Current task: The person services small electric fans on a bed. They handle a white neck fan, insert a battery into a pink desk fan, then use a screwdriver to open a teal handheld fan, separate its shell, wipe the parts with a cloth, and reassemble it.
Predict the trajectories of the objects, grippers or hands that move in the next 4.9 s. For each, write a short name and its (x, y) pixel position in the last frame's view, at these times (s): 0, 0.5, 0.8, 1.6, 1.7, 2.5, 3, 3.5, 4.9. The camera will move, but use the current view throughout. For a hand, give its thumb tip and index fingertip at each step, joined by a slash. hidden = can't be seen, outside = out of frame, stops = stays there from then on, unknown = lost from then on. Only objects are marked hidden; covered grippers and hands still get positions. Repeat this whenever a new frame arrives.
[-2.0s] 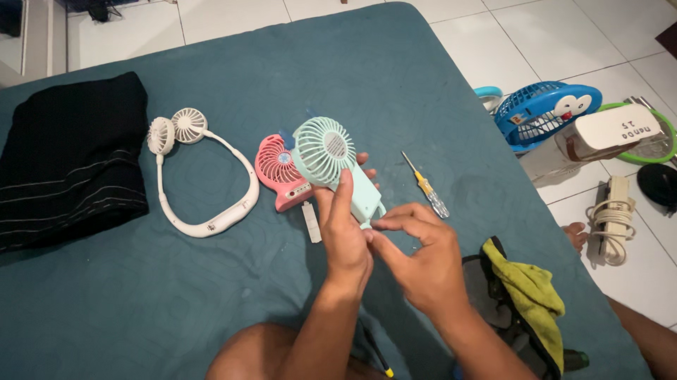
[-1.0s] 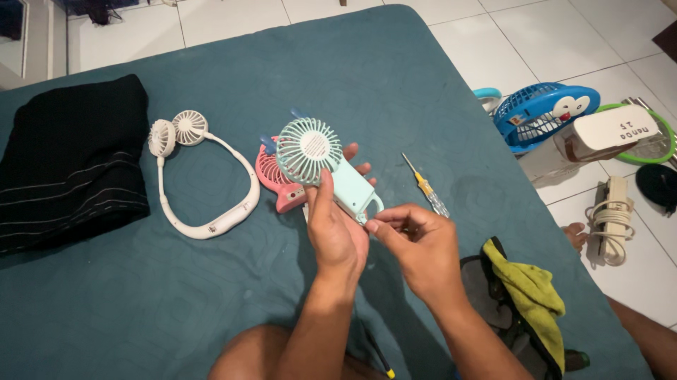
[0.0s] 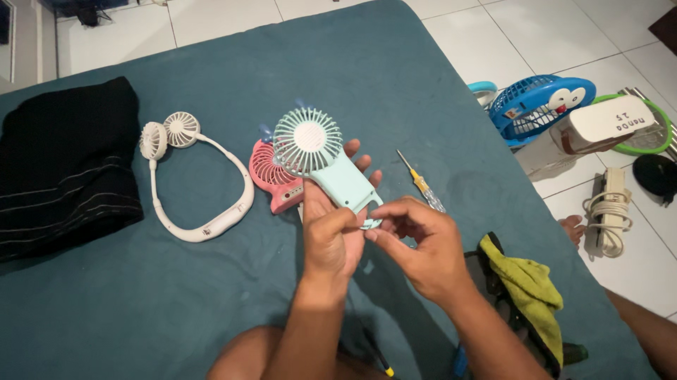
teal handheld fan: (326, 161) (332, 162) (343, 161) (364, 163) (365, 163) (385, 163) (389, 163) (372, 163) (363, 170)
small teal plastic clip piece: (371, 224) (377, 230) (386, 229) (398, 230) (402, 230) (394, 228) (396, 228) (389, 229) (383, 236)
left hand: (355, 213)/(333, 143) (362, 224)/(342, 146) (370, 219)/(357, 147) (378, 205)/(362, 140) (377, 205)/(362, 140) (391, 209)/(372, 135) (393, 208)/(373, 134) (383, 202)/(368, 142) (374, 194)/(358, 148)
right hand: (372, 236)/(373, 217) (373, 241)/(374, 226) (377, 244)/(380, 229) (400, 241)/(391, 226) (403, 238)/(399, 226) (400, 236)/(409, 203) (402, 239)/(410, 211) (397, 238)/(396, 222) (391, 242)/(390, 230)

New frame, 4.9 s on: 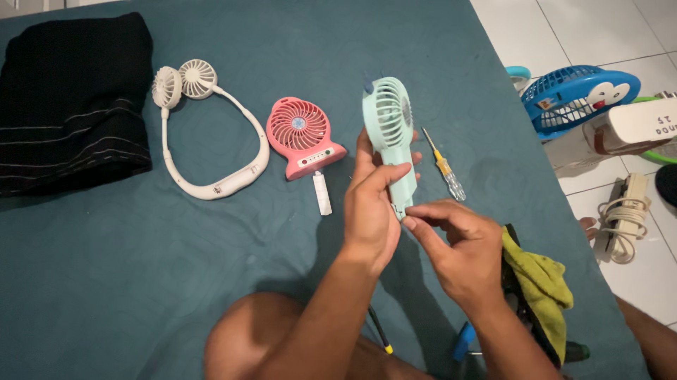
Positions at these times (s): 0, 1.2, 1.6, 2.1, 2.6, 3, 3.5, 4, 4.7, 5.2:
teal handheld fan: (391, 142) (407, 143) (408, 150) (381, 145) (383, 146) (376, 159) (384, 144) (377, 151) (394, 152) (401, 143)
left hand: (401, 170)/(387, 118) (432, 170)/(407, 124) (444, 177)/(387, 107) (418, 158)/(400, 146) (430, 188)/(433, 170) (426, 210)/(426, 182) (417, 180)/(408, 137) (431, 210)/(418, 138) (438, 221)/(436, 161) (441, 213)/(433, 159)
right hand: (410, 221)/(411, 210) (427, 211)/(416, 183) (445, 208)/(421, 166) (430, 207)/(418, 189) (439, 205)/(439, 194) (441, 222)/(455, 204) (439, 204)/(454, 178) (447, 224)/(470, 180) (443, 245)/(450, 226) (454, 232)/(449, 222)

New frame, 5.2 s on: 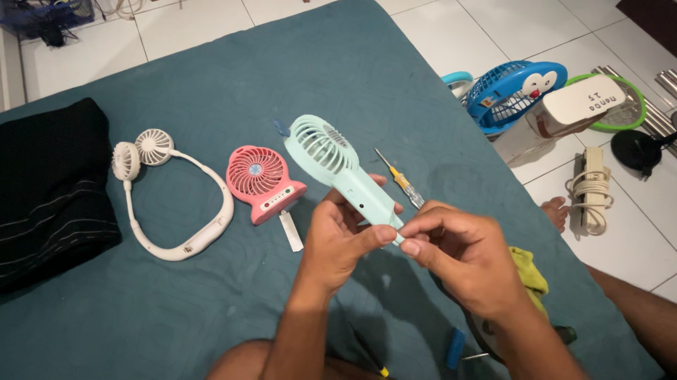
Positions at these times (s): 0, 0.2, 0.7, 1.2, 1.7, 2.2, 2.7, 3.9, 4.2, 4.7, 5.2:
teal handheld fan: (344, 174) (343, 174) (336, 185) (325, 190) (302, 168) (304, 165) (317, 169) (321, 174) (327, 177) (316, 172) (309, 169)
left hand: (391, 232)/(379, 181) (390, 233)/(378, 182) (384, 248)/(382, 175) (383, 253)/(368, 158) (350, 206)/(332, 171) (360, 212)/(331, 150) (373, 212)/(343, 153) (378, 213)/(348, 156) (379, 215)/(351, 157) (374, 212)/(344, 156) (368, 208)/(335, 153)
right hand: (409, 247)/(403, 238) (408, 251)/(402, 239) (415, 269)/(418, 222) (409, 240)/(417, 210) (411, 243)/(409, 241) (400, 226)/(398, 225) (395, 199)/(390, 195) (399, 200)/(394, 193) (396, 202)/(390, 200) (416, 197)/(404, 201) (365, 352)/(370, 344)

